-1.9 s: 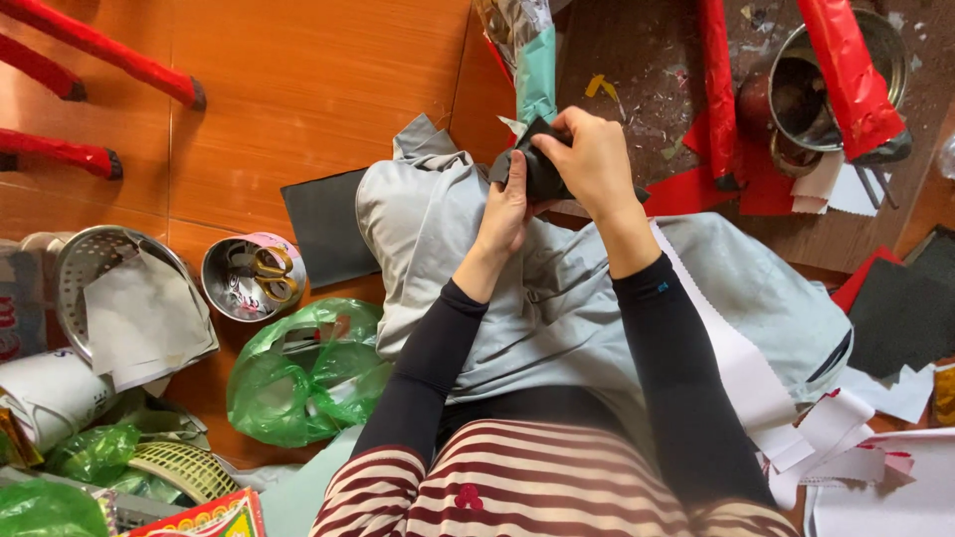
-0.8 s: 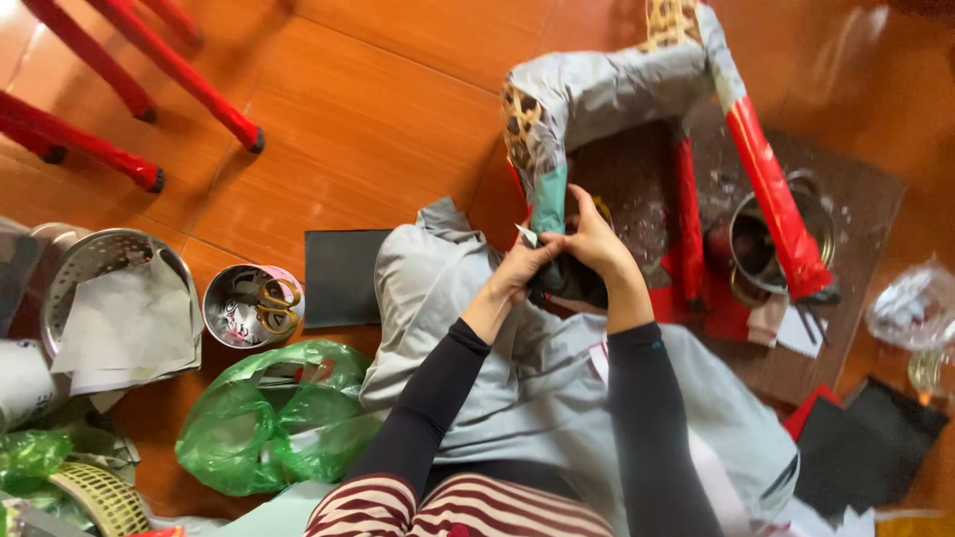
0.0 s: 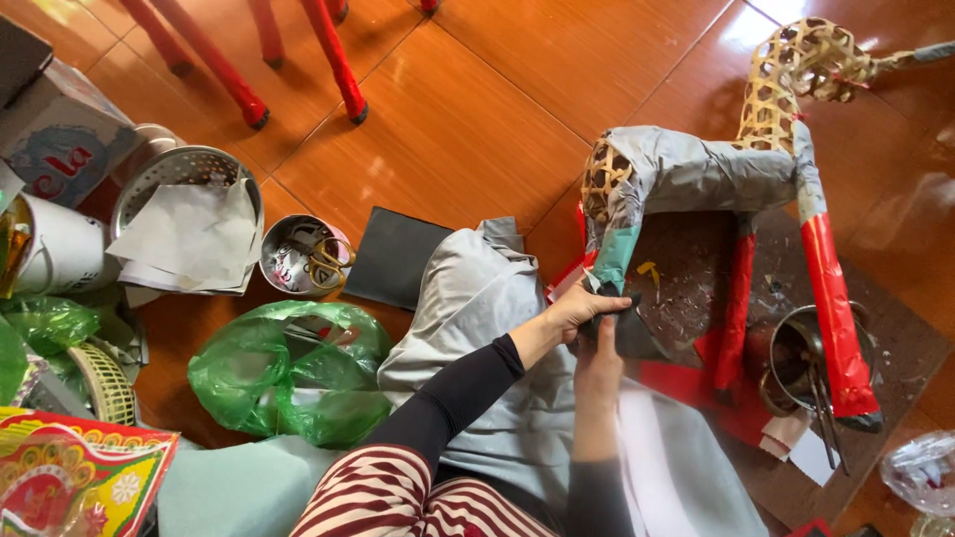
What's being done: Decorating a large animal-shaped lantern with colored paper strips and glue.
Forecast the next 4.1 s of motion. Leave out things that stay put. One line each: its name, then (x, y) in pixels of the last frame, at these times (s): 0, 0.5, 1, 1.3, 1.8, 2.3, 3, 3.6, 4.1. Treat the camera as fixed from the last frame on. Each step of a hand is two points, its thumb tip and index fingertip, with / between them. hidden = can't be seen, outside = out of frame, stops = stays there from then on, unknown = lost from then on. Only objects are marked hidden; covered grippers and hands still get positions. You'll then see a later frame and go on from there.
animal-shaped bamboo lantern frame: (709, 176) (700, 175) (710, 172) (712, 170) (701, 166) (715, 216) (708, 257) (834, 218) (854, 193)
small black paper piece: (615, 321) (623, 315) (598, 318) (596, 322) (596, 321) (586, 305) stops
red paper strip with white back: (645, 455) (645, 455) (645, 455) (645, 455) (645, 455) (645, 455) (716, 512) (764, 442) (792, 427)
left hand: (627, 302)/(620, 284) (622, 295)/(627, 288) (613, 281)/(621, 272) (606, 276)/(623, 282) (603, 276)/(622, 274) (619, 286)/(612, 282) stops
right hand: (603, 322)/(588, 316) (625, 296)/(676, 293) (617, 283)/(644, 258) (610, 271)/(639, 242) (598, 240)/(642, 211) (656, 270)/(648, 250) (657, 422)/(690, 408) (717, 416)/(708, 423) (742, 395)/(743, 381)

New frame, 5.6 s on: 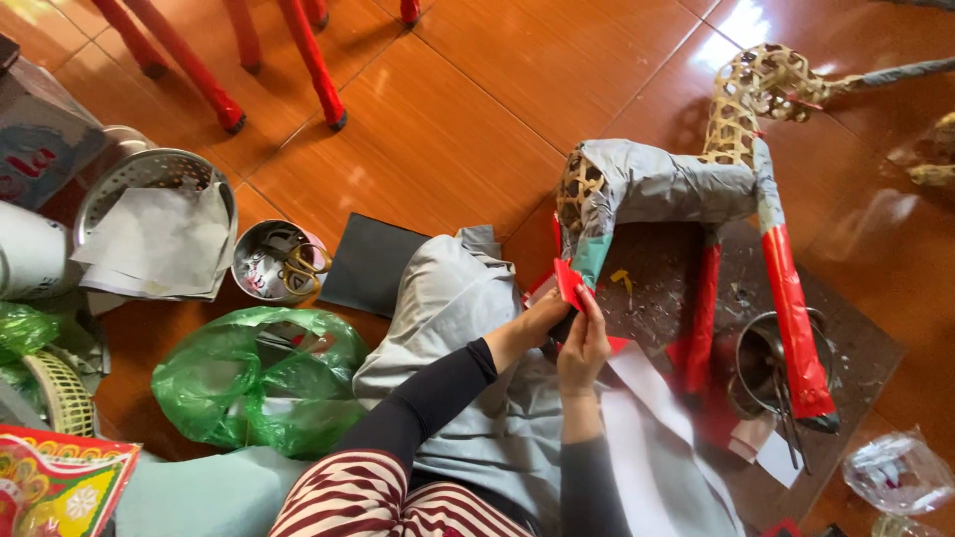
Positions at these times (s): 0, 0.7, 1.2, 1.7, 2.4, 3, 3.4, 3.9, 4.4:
animal-shaped bamboo lantern frame: (679, 186) (698, 175) (721, 232) (721, 232) (721, 232) (799, 197) (810, 205) (721, 222) (670, 227)
small black paper piece: (558, 336) (574, 347) (574, 347) (574, 347) (574, 347) (572, 330) (565, 318) hidden hidden
red paper strip with white back: (575, 286) (597, 294) (635, 304) (646, 304) (644, 306) (673, 322) (660, 324) (668, 316) (639, 316)
left hand: (579, 279)/(592, 292) (571, 284)/(574, 296) (589, 298)/(591, 294) (575, 286)/(586, 290) (576, 288)/(569, 274) (599, 302)/(609, 291) (605, 312)/(604, 289) (608, 309)/(608, 291) (566, 292)/(599, 317)
right hand: (582, 312)/(586, 292) (581, 322)/(586, 300) (645, 346)/(621, 345) (655, 331)/(663, 324) (647, 328)/(655, 321) (644, 326)/(646, 326) (808, 323)/(826, 315) (613, 307)/(642, 282) (578, 294)/(633, 283)

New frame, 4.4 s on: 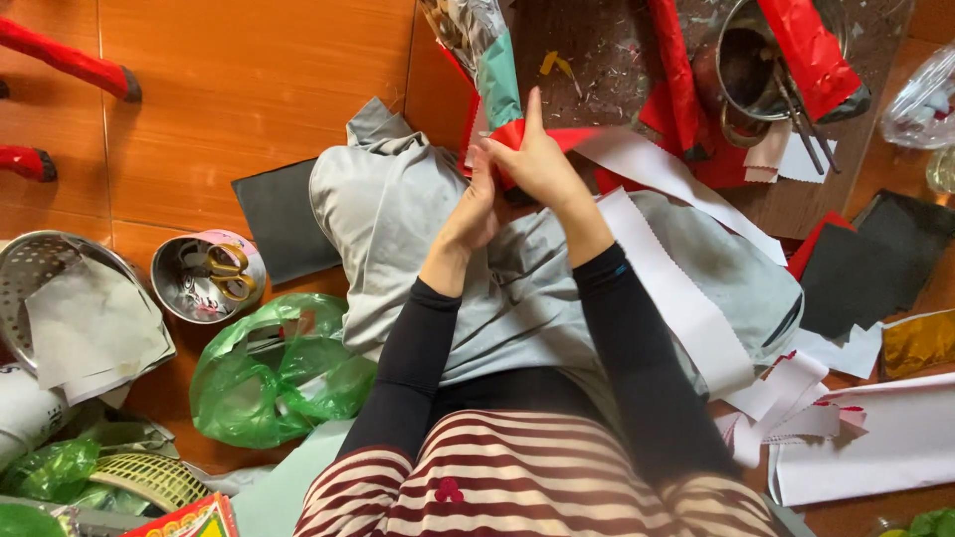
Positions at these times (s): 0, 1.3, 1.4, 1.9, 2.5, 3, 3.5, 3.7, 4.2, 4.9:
animal-shaped bamboo lantern frame: (500, 22) outside outside outside outside outside outside outside outside outside
red paper strip with white back: (552, 142) (424, 47) (485, 21) (540, 122) (563, 74) (435, 123) (574, 50) (544, 82) (548, 60) outside
left hand: (472, 151)/(527, 150) (502, 99)/(499, 95) (571, 93)/(561, 62) (530, 158)/(500, 138) (536, 166)/(485, 123) (450, 120)/(371, 91) (563, 111)/(542, 40) (518, 127)/(478, 96) (521, 132)/(474, 93) outside
right hand: (487, 144)/(541, 88) (499, 153)/(518, 110) (508, 148)/(514, 111) (537, 135)/(526, 138) (490, 119)/(488, 121) (496, 103)/(486, 108) (565, 112)/(551, 105) (530, 107)/(522, 115) (487, 81)/(490, 102) (476, 78)/(497, 39)

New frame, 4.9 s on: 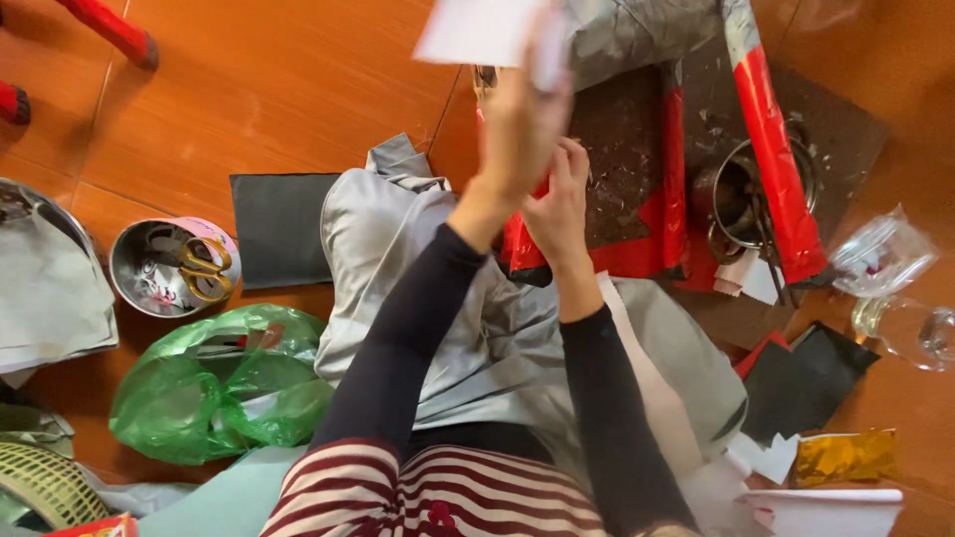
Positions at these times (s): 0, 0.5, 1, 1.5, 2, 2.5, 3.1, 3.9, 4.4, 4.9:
animal-shaped bamboo lantern frame: (627, 37) (584, 41) (581, 38) (597, 37) (601, 43) (596, 23) outside (624, 24) (627, 6) (631, 39)
small black paper piece: (530, 276) (517, 279) (519, 284) (522, 276) (530, 279) (530, 282) (534, 267) (539, 275) (541, 267) (584, 243)
red paper strip with white back: (492, 37) (585, 126) (550, 148) (525, 150) (545, 154) (521, 180) (526, 144) (532, 162) (535, 156) (566, 106)
left hand: (561, 74)/(539, 13) (510, 153)/(546, 159) (536, 169)/(535, 168) (545, 170)/(548, 165) (523, 170)/(534, 165) (542, 187)/(545, 180) (512, 36)/outside (511, 63)/(521, 3) (525, 20)/outside (531, 198)/(529, 156)
right hand: (532, 146)/(559, 114) (570, 141)/(565, 139) (607, 127)/(619, 126) (518, 90)/(540, 102) (514, 117)/(544, 112) (513, 108)/(504, 115) (534, 157)/(528, 141) (541, 183)/(523, 174) (555, 193)/(526, 182) (594, 158)/(541, 173)

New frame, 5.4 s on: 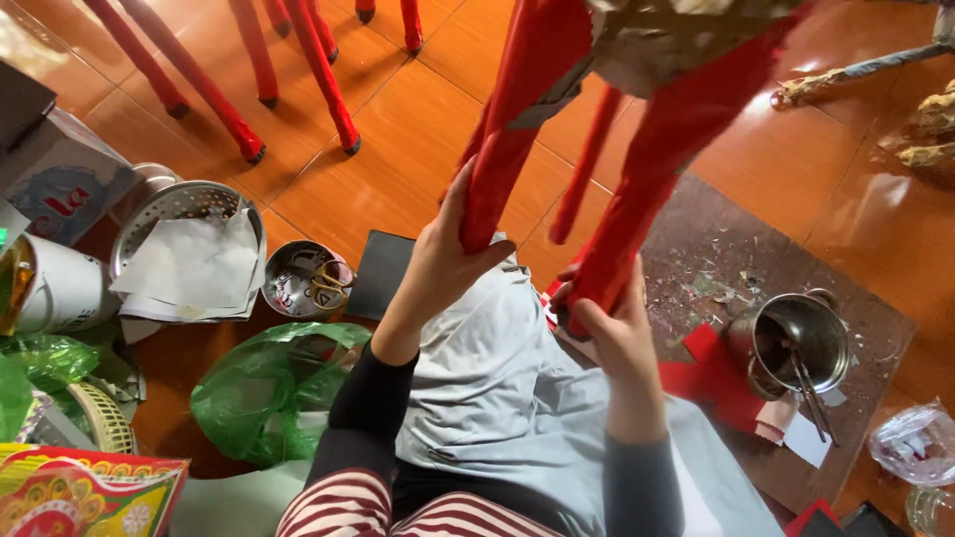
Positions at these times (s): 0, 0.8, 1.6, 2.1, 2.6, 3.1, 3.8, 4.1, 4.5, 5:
animal-shaped bamboo lantern frame: (657, 45) (536, 50) (504, 46) (512, 66) stops
small black paper piece: (571, 316) (550, 262) (518, 243) (529, 242) stops
red paper strip with white back: (642, 201) (559, 170) (526, 163) (538, 177) stops
red paper strip with white back: (675, 304) (675, 304) (636, 407) (614, 421) (576, 414) (560, 385) (615, 355) (633, 359) (611, 355) (605, 372)
left hand: (511, 244)/(470, 158) (480, 204)/(449, 149) (385, 194)/(424, 183) (472, 272)/(489, 268) (574, 373)/(577, 332) (532, 295)/(532, 286) (518, 241)/(519, 228) (524, 236)/(523, 224) (550, 279)/(548, 237) (600, 406)/(594, 398)
right hand: (585, 301)/(613, 242) (557, 216)/(555, 191) (632, 385)/(659, 372) (621, 421)/(635, 391) (567, 376)/(568, 357) (599, 434)/(599, 388) (634, 428)/(629, 420) (654, 425)/(639, 424) (625, 420)/(621, 420) (615, 400)/(613, 406)

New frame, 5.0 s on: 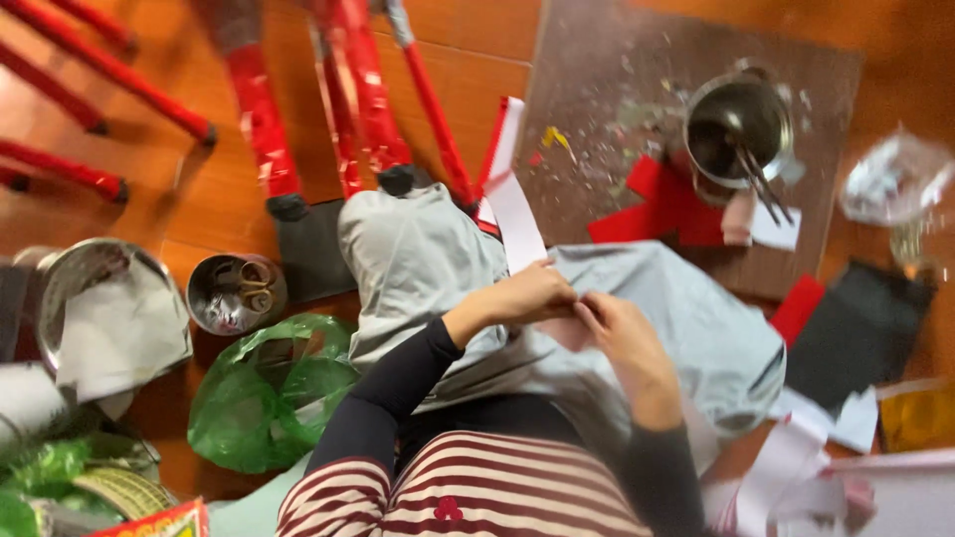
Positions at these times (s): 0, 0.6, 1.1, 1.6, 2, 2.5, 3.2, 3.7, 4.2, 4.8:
red paper strip with white back: (545, 291) (572, 322) (571, 332) (553, 313) (559, 353) (535, 294) (611, 189) (596, 185) stops
glue brush stick: (754, 179) (754, 179) (754, 179) (754, 179) (754, 179) (754, 179) (754, 179) (795, 241) (767, 193) (621, 203)
left hand: (571, 317)/(564, 310) (580, 304)/(581, 300) (562, 320)/(545, 312) (558, 292)/(560, 294) (585, 295)/(590, 312) (561, 265)/(556, 222) (572, 265)/(578, 243) (561, 243)/(562, 227) (557, 244)/(556, 228) (554, 236)/(551, 233)
right hand: (578, 307)/(580, 313) (589, 294)/(577, 303) (597, 313)/(594, 320) (625, 291)/(619, 300) (418, 452)/(423, 440) (479, 376)/(461, 357) (663, 132)/(668, 118) (765, 198)/(772, 188) (771, 215)/(769, 217) (648, 248)/(641, 217)

